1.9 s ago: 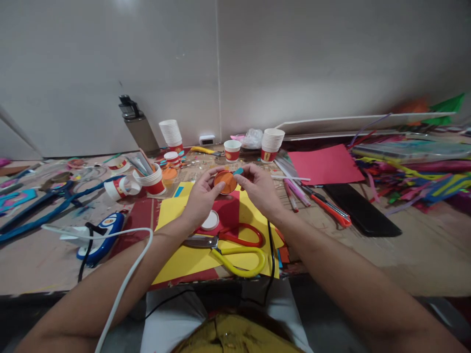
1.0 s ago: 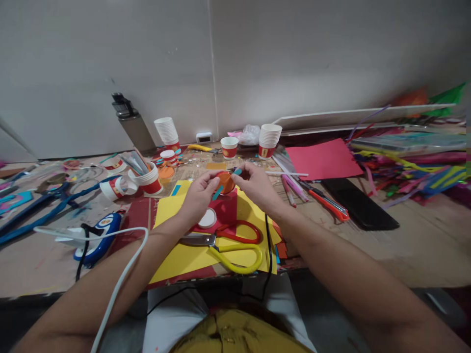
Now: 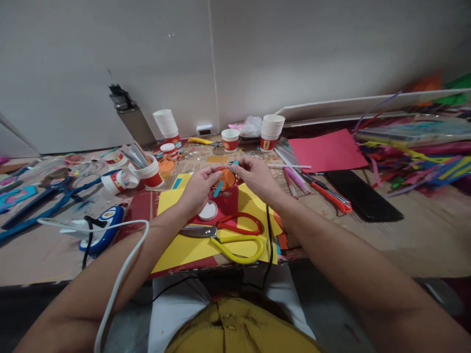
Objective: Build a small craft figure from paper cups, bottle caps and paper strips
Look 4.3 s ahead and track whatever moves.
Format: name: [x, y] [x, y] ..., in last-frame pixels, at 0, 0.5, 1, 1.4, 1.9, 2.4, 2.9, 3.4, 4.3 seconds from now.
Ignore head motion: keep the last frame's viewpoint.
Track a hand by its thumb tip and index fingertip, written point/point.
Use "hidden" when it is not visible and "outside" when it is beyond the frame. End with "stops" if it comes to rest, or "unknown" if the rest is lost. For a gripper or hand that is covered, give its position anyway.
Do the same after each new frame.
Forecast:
orange bottle cap with teal tab: [227, 177] [228, 180] [226, 180] [229, 177] [233, 169] [226, 174] [216, 168] stops
small teal paper strip: [219, 188] [219, 190] [218, 192] [222, 188] [227, 180] [223, 187] [216, 176] stops
left hand: [225, 173]/[227, 168] [228, 176]/[230, 171] [224, 169]/[230, 168] [223, 169]/[228, 172] [224, 172]/[227, 177] [224, 170]/[221, 178] [216, 167]/[212, 172] [218, 168]/[213, 174] [220, 169]/[216, 173]
right hand: [231, 166]/[235, 172] [231, 167]/[236, 173] [230, 167]/[235, 173] [236, 162]/[239, 168] [241, 157]/[244, 163] [234, 163]/[235, 158] [225, 179]/[221, 180] [225, 177]/[223, 178] [225, 175]/[223, 178]

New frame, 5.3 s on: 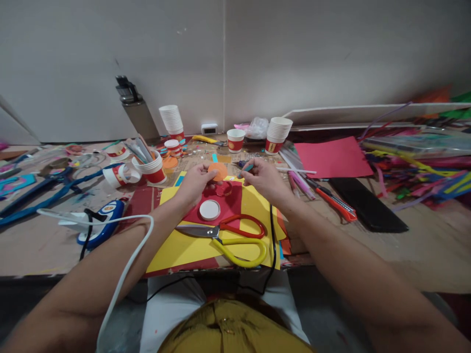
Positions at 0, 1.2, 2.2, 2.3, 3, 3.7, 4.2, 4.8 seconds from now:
orange bottle cap with teal tab: [218, 172] [230, 177] [231, 173] [231, 172] [230, 176] [211, 167] [213, 169] [217, 172]
small teal paper strip: [247, 168] [236, 195] [236, 195] [236, 195] [236, 195] [236, 195] [229, 183] [234, 178]
left hand: [219, 171]/[215, 169] [215, 183]/[215, 184] [227, 171]/[227, 167] [228, 171]/[228, 167] [230, 176]/[227, 171] [212, 165]/[208, 165] [214, 167]/[210, 167] [219, 170]/[213, 168]
right hand: [242, 173]/[244, 173] [236, 175]/[235, 172] [238, 169]/[239, 168] [238, 169]/[240, 168] [233, 173]/[235, 170] [234, 186]/[237, 186] [234, 185]/[232, 186] [237, 178]/[234, 176]

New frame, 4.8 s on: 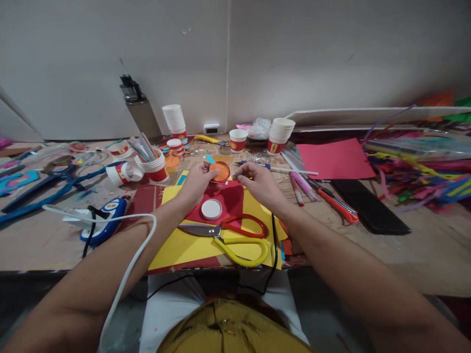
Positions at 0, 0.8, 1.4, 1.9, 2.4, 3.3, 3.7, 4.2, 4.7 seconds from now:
orange bottle cap with teal tab: [219, 172] [216, 169] [208, 165] [204, 161] stops
small teal paper strip: [237, 177] [238, 198] stops
blue hot glue gun: [261, 167] [256, 167] [258, 150] [239, 161] [236, 164] [237, 163] [237, 165] [239, 163] [249, 156]
left hand: [222, 169]/[215, 168] [216, 169]/[209, 169] [208, 164]/[200, 165] [205, 161]/[199, 163] [207, 161]/[201, 164] [208, 162]/[201, 163] [207, 160]/[198, 161] [208, 162]/[201, 163] [204, 161]/[197, 162]
right hand: [239, 178]/[237, 176] [254, 172]/[262, 168] [257, 166]/[259, 158] [239, 177]/[234, 175] [236, 180]/[234, 167] [236, 179]/[233, 164] [237, 181]/[232, 167] [237, 180]/[233, 165] [246, 169]/[243, 164]

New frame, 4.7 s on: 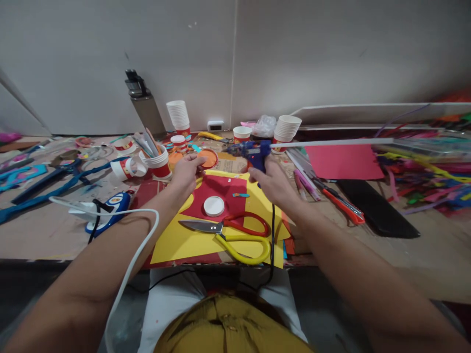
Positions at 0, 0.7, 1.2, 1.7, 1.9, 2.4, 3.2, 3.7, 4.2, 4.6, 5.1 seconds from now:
orange bottle cap with teal tab: [208, 159] [211, 160] [218, 163] [225, 167] [225, 167] [226, 168] [226, 168] [222, 167] [224, 169] stops
small teal paper strip: [241, 195] [236, 195] [236, 177] [231, 174] stops
blue hot glue gun: [253, 153] [262, 172] stops
left hand: [208, 157]/[201, 158] [213, 158]/[205, 160] [219, 162]/[211, 163] [227, 166]/[220, 166] [227, 166]/[220, 166] [227, 167]/[220, 167] [230, 171]/[220, 166] [225, 168]/[217, 165] [228, 171]/[219, 168] [228, 170]/[221, 167] [227, 166]/[226, 168]
right hand: [250, 166]/[247, 162] [239, 196]/[238, 194] [237, 176]/[238, 180] [233, 173]/[237, 176] [231, 172]/[238, 175] [230, 173]/[241, 172] [229, 173]/[239, 170] [228, 178]/[234, 171] [225, 176]/[232, 178] [227, 177]/[232, 174] [225, 179]/[231, 171]

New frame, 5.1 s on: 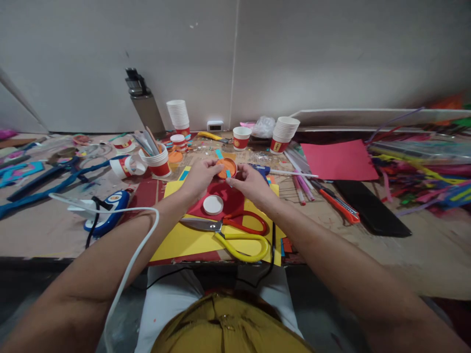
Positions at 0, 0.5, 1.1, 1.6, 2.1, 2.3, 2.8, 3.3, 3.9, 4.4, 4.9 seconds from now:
orange bottle cap with teal tab: [227, 168] [239, 183] [240, 183] [234, 177] [227, 167] [227, 167] [227, 169] [225, 170] [237, 184] stops
small teal paper strip: [228, 175] [237, 194] [236, 194] [231, 188] [227, 176] [227, 175] [226, 177] [227, 180] [233, 194] stops
left hand: [226, 165]/[226, 167] [241, 179]/[240, 182] [241, 178]/[240, 178] [235, 171]/[234, 173] [225, 162]/[222, 165] [226, 163]/[225, 166] [227, 164]/[226, 166] [226, 164]/[225, 167] [239, 177]/[235, 180] stops
right hand: [225, 178]/[230, 170] [237, 164]/[240, 168] [238, 163]/[242, 169] [241, 159]/[244, 166] [226, 178]/[233, 174] [227, 179]/[232, 173] [224, 179]/[229, 174] [234, 167]/[236, 175] [238, 168]/[243, 172] stops

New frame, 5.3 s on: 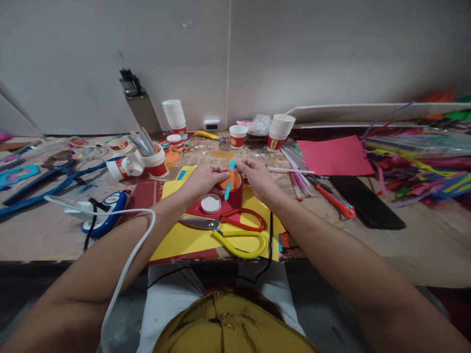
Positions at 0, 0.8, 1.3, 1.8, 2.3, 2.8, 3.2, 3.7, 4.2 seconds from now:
orange bottle cap with teal tab: [231, 180] [223, 169] [223, 169] [227, 170] [228, 171] [226, 168] [226, 168] [222, 166] [218, 167]
small teal paper strip: [227, 191] [223, 176] [224, 176] [226, 181] [228, 182] [227, 177] [227, 177] [223, 176] [221, 176]
left hand: [232, 175]/[229, 177] [222, 163]/[223, 165] [222, 163]/[224, 165] [228, 164]/[226, 166] [229, 165]/[227, 166] [226, 162]/[224, 165] [227, 162]/[225, 165] [222, 161]/[221, 164] [217, 162]/[214, 164]
right hand: [234, 161]/[239, 169] [223, 180]/[231, 173] [223, 181]/[229, 172] [225, 174]/[230, 175] [224, 176]/[231, 178] [222, 175]/[227, 175] [223, 177]/[226, 175] [221, 177]/[225, 172] [233, 169]/[232, 171]

